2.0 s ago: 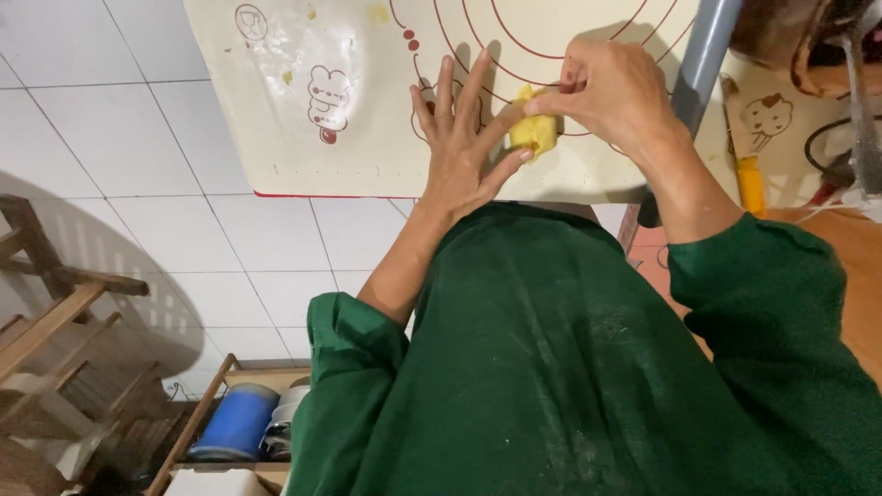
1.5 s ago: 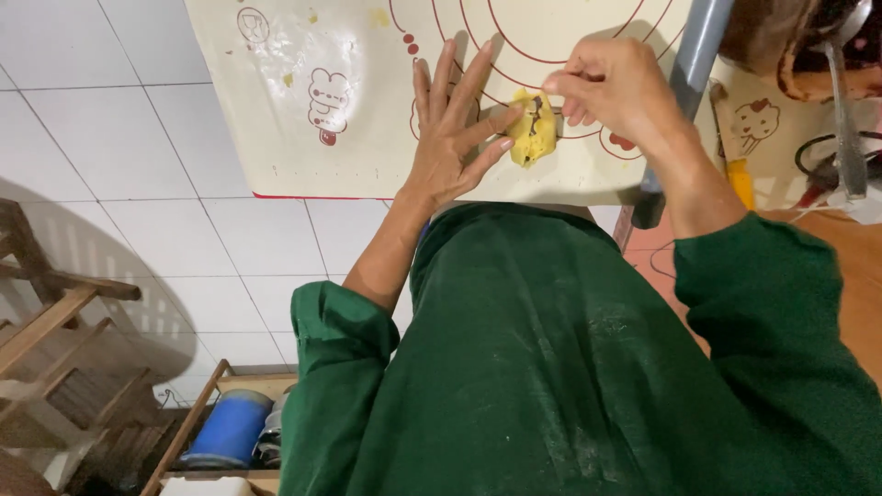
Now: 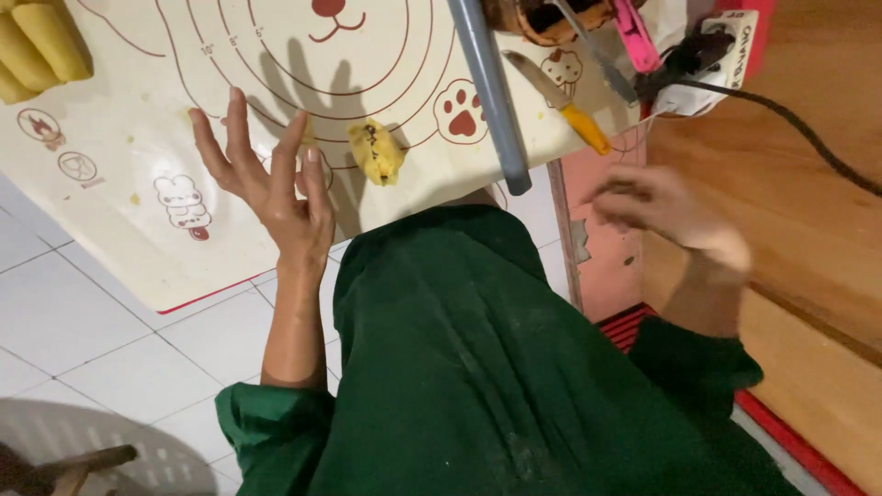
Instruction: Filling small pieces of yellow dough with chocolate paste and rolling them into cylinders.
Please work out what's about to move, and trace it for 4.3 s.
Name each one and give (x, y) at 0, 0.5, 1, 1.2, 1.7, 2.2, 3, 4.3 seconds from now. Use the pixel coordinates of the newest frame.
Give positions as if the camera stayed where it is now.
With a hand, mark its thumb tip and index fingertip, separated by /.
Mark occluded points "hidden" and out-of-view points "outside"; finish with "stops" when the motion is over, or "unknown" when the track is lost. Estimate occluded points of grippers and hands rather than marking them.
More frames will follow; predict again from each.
large piece of yellow dough with chocolate: (375, 152) (375, 152) (375, 152) (375, 152) (374, 164) (377, 167) (372, 165) (362, 182)
left hand: (311, 144)/(314, 114) (298, 139)/(300, 108) (304, 165)/(300, 141) (331, 182)/(328, 156) (352, 189)/(337, 152) (357, 190)/(345, 150) (372, 204)/(344, 168) (362, 215)/(345, 189)

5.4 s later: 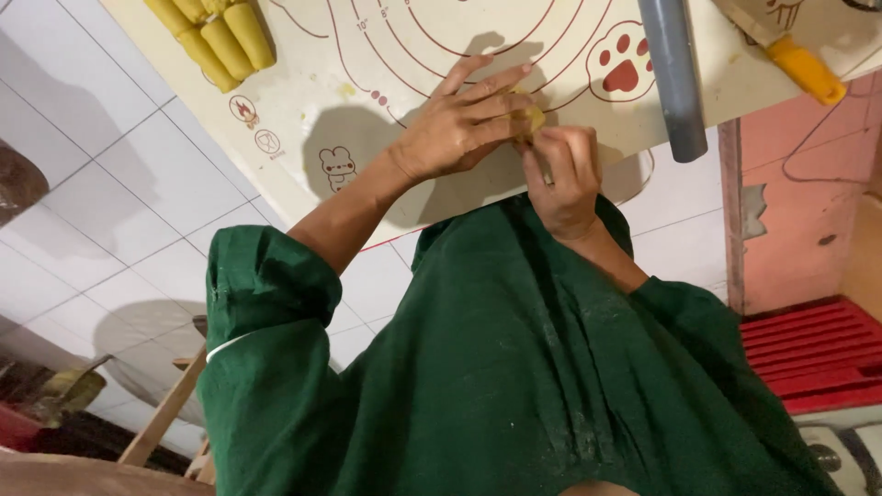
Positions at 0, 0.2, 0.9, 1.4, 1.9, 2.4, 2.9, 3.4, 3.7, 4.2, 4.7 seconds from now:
large piece of yellow dough with chocolate: (528, 120) (528, 124) (517, 117) (506, 111) (499, 113) (505, 104) (503, 107) (515, 105) (525, 100) (533, 93) (543, 116)
left hand: (512, 132)/(526, 121) (516, 133)/(529, 119) (515, 132)/(522, 115) (491, 119)/(490, 112) (510, 141)/(496, 108) (511, 126)/(467, 97) (504, 121)/(448, 80) (507, 139)/(468, 83) (509, 140)/(476, 84) (510, 127)/(475, 86) (534, 94)/(530, 108)
right hand: (527, 146)/(534, 137) (524, 148)/(533, 134) (511, 141)/(524, 133) (501, 122)/(515, 115) (518, 104)/(527, 91) (547, 92)/(547, 83) (549, 96)/(548, 86) (559, 80)/(559, 71) (572, 78)/(574, 53) (534, 133)/(539, 94) (553, 146)/(560, 114)

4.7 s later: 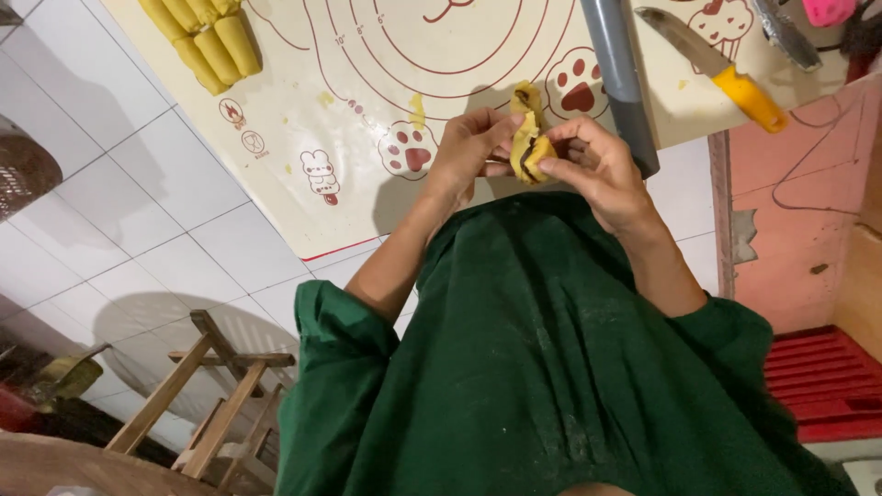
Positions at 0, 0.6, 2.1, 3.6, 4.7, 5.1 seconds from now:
large piece of yellow dough with chocolate: (528, 135) (522, 130) (462, 120) (461, 94) (489, 101) (460, 101)
small lump of yellow dough with chocolate: hidden (543, 164) (556, 76) (518, 122) (543, 74) (549, 72)
left hand: (519, 114)/(517, 126) (516, 103)/(515, 118) (419, 125)/(439, 96) (453, 62)/(452, 44) (477, 82)/(489, 67) (431, 81)/(453, 60)
right hand: (535, 165)/(542, 134) (528, 187)/(538, 144) (584, 65)/(576, 63) (534, 107)/(509, 100) (538, 101)/(544, 53) (544, 90)/(563, 31)

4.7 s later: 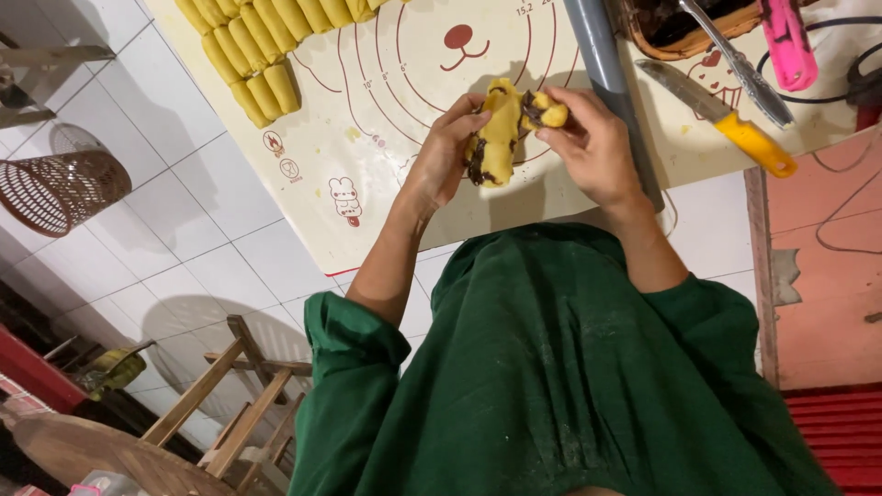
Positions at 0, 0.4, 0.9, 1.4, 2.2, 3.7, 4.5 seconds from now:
large piece of yellow dough with chocolate: (495, 134) (466, 133) (466, 134) (466, 134) (491, 138) (542, 124) (539, 138)
small lump of yellow dough with chocolate: (544, 112) (549, 109) (554, 86) (556, 85) (559, 72) (559, 72) hidden
left hand: (483, 117)/(497, 104) (439, 115)/(463, 97) (436, 121)/(457, 103) (435, 122)/(455, 104) (434, 105)/(477, 106) (551, 153)/(501, 79) (533, 155)/(484, 81)
right hand: (540, 135)/(546, 93) (545, 125)/(561, 74) (542, 111)/(571, 80) (541, 105)/(563, 30) (545, 100)/(517, 111) (542, 124)/(549, 93) (554, 161)/(560, 100)

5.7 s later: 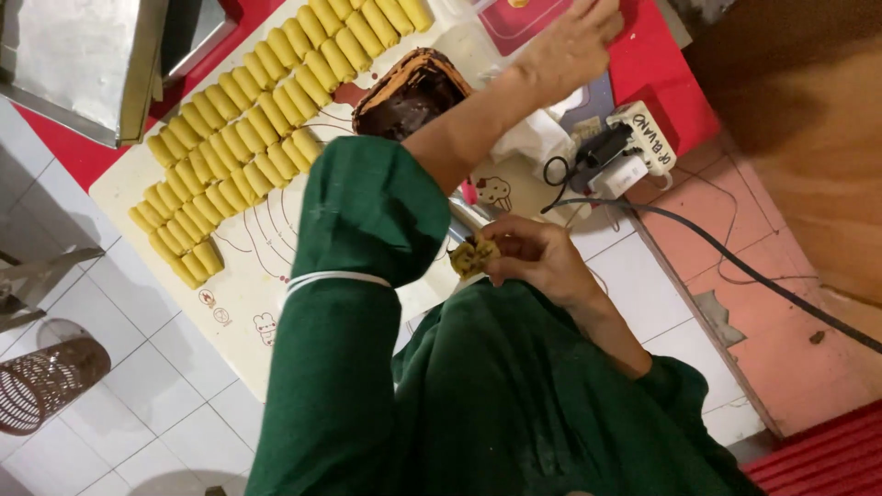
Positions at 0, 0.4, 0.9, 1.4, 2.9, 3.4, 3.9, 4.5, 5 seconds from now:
large piece of yellow dough with chocolate: (474, 258) (480, 284) (594, 110) (637, 23) hidden (463, 114) hidden hidden hidden
white tissue: hidden (587, 80) (521, 140) (538, 115) (582, 81) (463, 132) (329, 243) (256, 325) (268, 324)
left hand: (575, 56)/(582, 56) (564, 56)/(573, 59) (498, 116)/(497, 105) (546, 102)/(556, 80) (542, 112)/(555, 82) (448, 136)/(447, 77) (347, 247)/(323, 209) (269, 270)/(290, 248) (275, 272)/(275, 244)
right hand: (492, 270)/(481, 240) (500, 298)/(488, 265) (589, 141)/(623, 105) (636, 55)/(664, 16) outside (487, 151)/(477, 122) (388, 225)/(380, 192) (284, 312)/(238, 310) (293, 316)/(257, 266)

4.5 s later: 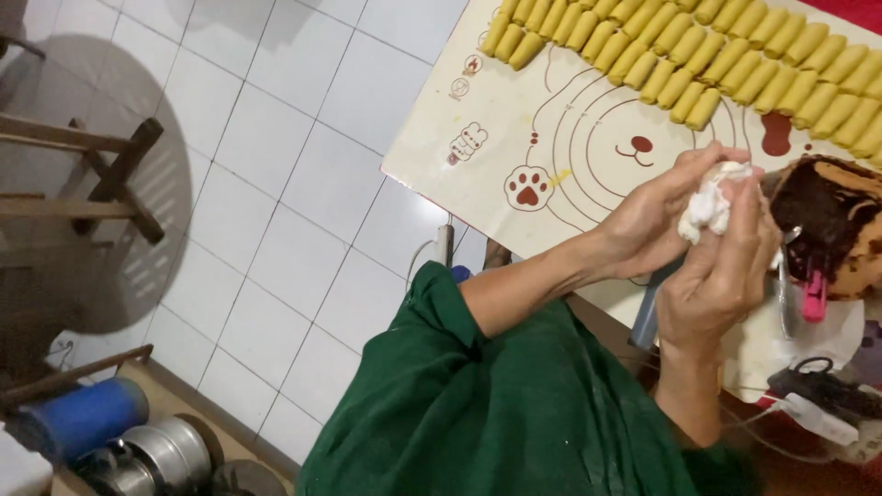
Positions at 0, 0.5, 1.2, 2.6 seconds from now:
white tissue: (711, 201) (687, 208) (716, 203) (578, 199)
left hand: (716, 166)/(741, 179) (700, 167)/(713, 149) (664, 234)/(674, 182) (575, 184)/(579, 175)
right hand: (714, 219)/(741, 182) (692, 221)/(759, 169) (740, 191)/(763, 157) (638, 183)/(627, 146)

